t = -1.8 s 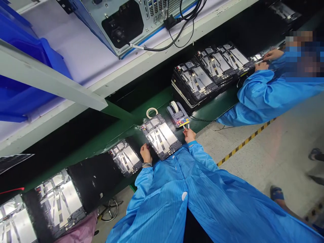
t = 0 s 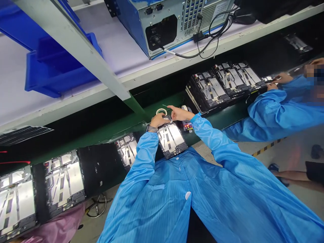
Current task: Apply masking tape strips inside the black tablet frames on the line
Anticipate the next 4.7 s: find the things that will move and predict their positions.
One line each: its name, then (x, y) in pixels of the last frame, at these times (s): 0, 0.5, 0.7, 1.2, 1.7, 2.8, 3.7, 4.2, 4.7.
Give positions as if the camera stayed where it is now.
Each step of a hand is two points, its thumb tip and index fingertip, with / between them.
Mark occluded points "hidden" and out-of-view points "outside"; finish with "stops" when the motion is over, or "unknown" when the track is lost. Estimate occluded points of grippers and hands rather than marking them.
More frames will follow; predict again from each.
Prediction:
masking tape strip: (165, 105) (165, 108) (164, 107) (167, 101) (171, 105) (152, 117) (154, 130) stops
left hand: (170, 122)/(165, 115) (170, 122)/(166, 116) (171, 122)/(166, 116) (171, 122)/(166, 116) (169, 119)/(164, 113) (156, 128)/(152, 124) (156, 129)/(150, 123) (156, 128)/(156, 127) (156, 128)/(156, 127)
right hand: (173, 120)/(166, 107) (172, 121)/(165, 109) (172, 120)/(165, 108) (172, 120)/(169, 103) (172, 119)/(172, 107) (158, 127)/(154, 120) (165, 129)/(158, 129) (165, 128)/(159, 130) (162, 134)/(156, 130)

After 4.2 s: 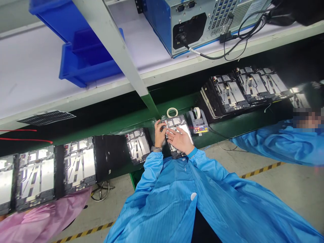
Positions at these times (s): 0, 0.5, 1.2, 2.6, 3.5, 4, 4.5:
black tablet frame with silver plate: (178, 136) (178, 136) (180, 136) (136, 146) stops
masking tape strip: hidden hidden hidden (201, 134) (213, 132) hidden hidden
masking tape strip: hidden hidden hidden hidden (204, 135) (179, 103) (176, 105)
left hand: (167, 127)/(167, 126) (167, 127)/(167, 126) (167, 129)/(162, 122) (127, 150)/(125, 148) (182, 121)/(177, 114) (180, 122)/(177, 117) (180, 122)/(176, 117)
right hand: (176, 127)/(170, 129) (173, 133)/(167, 128) (191, 128)/(189, 123) (201, 134)/(202, 136) (206, 136)/(212, 135) (181, 119)/(181, 104) (180, 121)/(178, 106)

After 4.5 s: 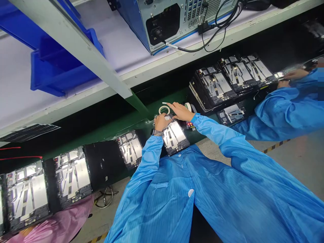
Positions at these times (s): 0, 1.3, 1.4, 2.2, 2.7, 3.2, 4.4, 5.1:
masking tape strip: (165, 103) (164, 106) (164, 105) (173, 102) (157, 117) (149, 119) stops
left hand: (172, 119)/(167, 115) (172, 120)/(166, 117) (172, 120)/(166, 117) (172, 120)/(166, 116) (153, 124)/(151, 120) (158, 128)/(154, 124) stops
right hand: (171, 119)/(167, 103) (172, 119)/(165, 108) (172, 119)/(165, 107) (173, 121)/(174, 104) (164, 129)/(159, 118) (161, 124)/(152, 119) stops

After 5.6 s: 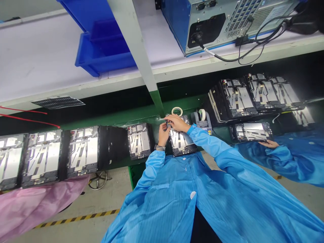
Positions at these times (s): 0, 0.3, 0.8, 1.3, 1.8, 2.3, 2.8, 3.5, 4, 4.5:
masking tape strip: (162, 119) (163, 116) (164, 116) (165, 115) (162, 115) (164, 116) (164, 116) (169, 125) (171, 124) (171, 126)
right hand: (171, 122)/(163, 119) (172, 122)/(165, 118) (172, 123)/(165, 117) (173, 123)/(167, 116) (172, 122)/(164, 116) (172, 123)/(166, 118) (173, 124)/(165, 118) (175, 131)/(172, 127) (177, 126)/(172, 126) (177, 127)/(173, 127)

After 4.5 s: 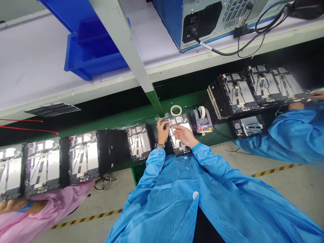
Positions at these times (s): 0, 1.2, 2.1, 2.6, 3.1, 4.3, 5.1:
black tablet frame with silver plate: (181, 136) (181, 135) (152, 140) (137, 143) stops
masking tape strip: hidden hidden hidden hidden hidden (203, 134) (187, 103)
left hand: (169, 126)/(170, 123) (173, 137)/(168, 131) unknown
right hand: (177, 126)/(173, 126) (191, 135)/(190, 130) (209, 134)/(208, 136) (203, 133)/(205, 135) (204, 135)/(203, 136) (203, 133)/(207, 135) (186, 119)/(189, 102)

